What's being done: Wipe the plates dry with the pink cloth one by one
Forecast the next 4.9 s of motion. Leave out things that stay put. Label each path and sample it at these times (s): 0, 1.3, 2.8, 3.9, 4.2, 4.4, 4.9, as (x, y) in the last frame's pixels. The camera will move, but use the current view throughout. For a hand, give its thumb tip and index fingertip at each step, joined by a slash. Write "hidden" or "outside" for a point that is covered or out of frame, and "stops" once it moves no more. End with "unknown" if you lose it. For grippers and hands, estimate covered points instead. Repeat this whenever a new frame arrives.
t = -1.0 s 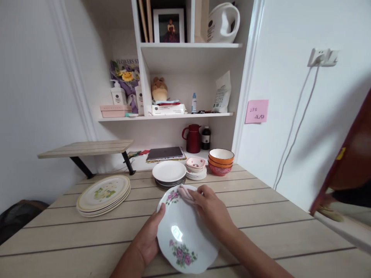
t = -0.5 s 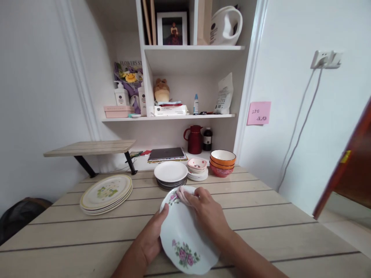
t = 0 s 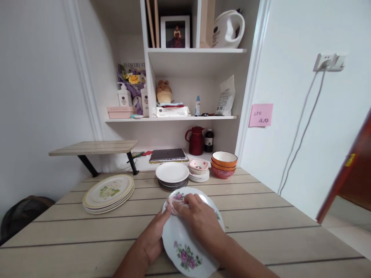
white plate with pink roses: (193, 232) (189, 227) (188, 224) (189, 224) stops
pink cloth: (174, 206) (181, 239) (201, 207) (172, 219) (186, 200) (199, 210) (183, 236)
left hand: (173, 205)/(182, 204) (169, 203)/(182, 204) (169, 203)/(176, 201) (168, 201)/(182, 203) stops
right hand: (180, 214)/(172, 204) (197, 236)/(179, 238) (213, 207)/(202, 206) (181, 222)/(171, 220) (195, 205)/(188, 201) (210, 217)/(201, 210) (196, 244)/(180, 237)

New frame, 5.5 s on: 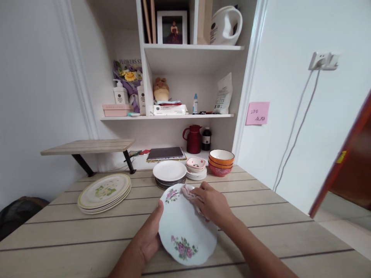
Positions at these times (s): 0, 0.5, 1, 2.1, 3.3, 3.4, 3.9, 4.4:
pink cloth: (191, 196) (192, 230) (192, 198) (172, 200) (194, 192) (194, 192) (184, 191) (165, 210)
right hand: (195, 199)/(191, 195) (199, 234)/(189, 230) (199, 201)/(193, 196) (178, 206)/(174, 202) (198, 195)/(192, 189) (198, 195)/(192, 189) (189, 196)/(181, 186) (174, 215)/(164, 213)

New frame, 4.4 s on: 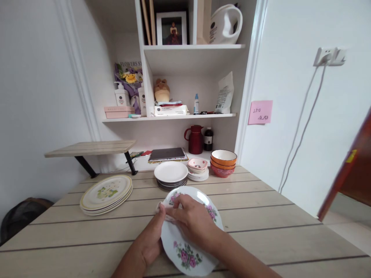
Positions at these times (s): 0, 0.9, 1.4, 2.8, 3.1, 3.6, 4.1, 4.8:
white plate with pink roses: (192, 231) (186, 223) (184, 220) (189, 228) (190, 228) (190, 229) stops
pink cloth: (166, 212) (197, 196) (196, 241) (179, 208) (193, 196) (197, 257) (178, 202) (196, 196)
left hand: (166, 204)/(181, 205) (162, 204)/(173, 199) (165, 203)/(173, 199) (166, 204)/(178, 202) (168, 206)/(177, 202) (167, 204)/(178, 202) (158, 203)/(181, 204) (161, 204)/(181, 205)
right hand: (175, 217)/(165, 215) (206, 198)/(196, 193) (206, 246)/(195, 243) (185, 213)/(178, 207) (198, 199)/(192, 193) (207, 265)/(193, 262) (184, 207)/(180, 202) (199, 197)/(193, 191)

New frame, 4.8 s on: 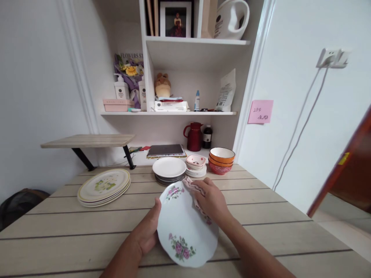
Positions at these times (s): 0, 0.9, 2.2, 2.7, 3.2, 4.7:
pink cloth: (194, 191) (179, 191) (198, 241) (186, 242) (174, 196) (180, 193)
right hand: (197, 192)/(191, 186) (185, 195)/(177, 187) (212, 228)/(194, 240) (202, 232)/(182, 240) (181, 199)/(172, 194) (186, 196)/(181, 190)

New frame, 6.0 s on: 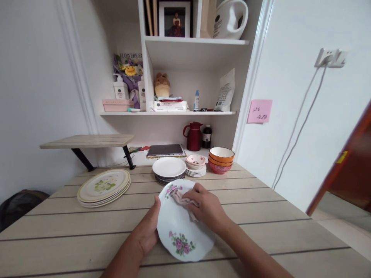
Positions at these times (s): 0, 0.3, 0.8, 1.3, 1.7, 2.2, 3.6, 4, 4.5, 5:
pink cloth: (182, 201) (194, 191) (191, 192) (186, 195) (182, 196) (176, 200) (188, 192) (189, 192) (179, 196) (182, 192)
left hand: (160, 195)/(177, 195) (165, 199)/(174, 195) (170, 203)/(176, 197) (171, 203)/(176, 199) (172, 204)/(176, 199) stops
right hand: (189, 205)/(183, 198) (198, 194)/(194, 189) (194, 196)/(190, 190) (191, 199)/(184, 190) (189, 200)/(180, 192) (184, 205)/(172, 198) (196, 197)/(188, 189) (197, 196)/(187, 188) (188, 202)/(176, 194) (191, 198)/(181, 189)

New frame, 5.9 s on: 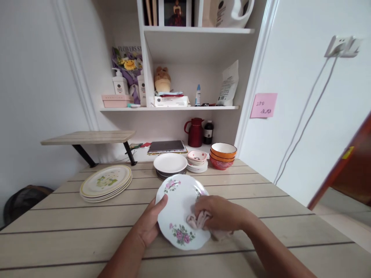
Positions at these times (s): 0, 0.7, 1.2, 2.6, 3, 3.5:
pink cloth: (199, 221) (184, 190) (189, 230) (175, 209) (180, 196) (184, 205)
left hand: (170, 196)/(174, 191) (164, 191)/(176, 189) (159, 189)/(178, 191) stops
right hand: (209, 227)/(198, 222) (189, 194)/(183, 188) (196, 237)/(184, 231) (183, 214)/(173, 206) (185, 211)/(180, 189) (206, 217)/(182, 199)

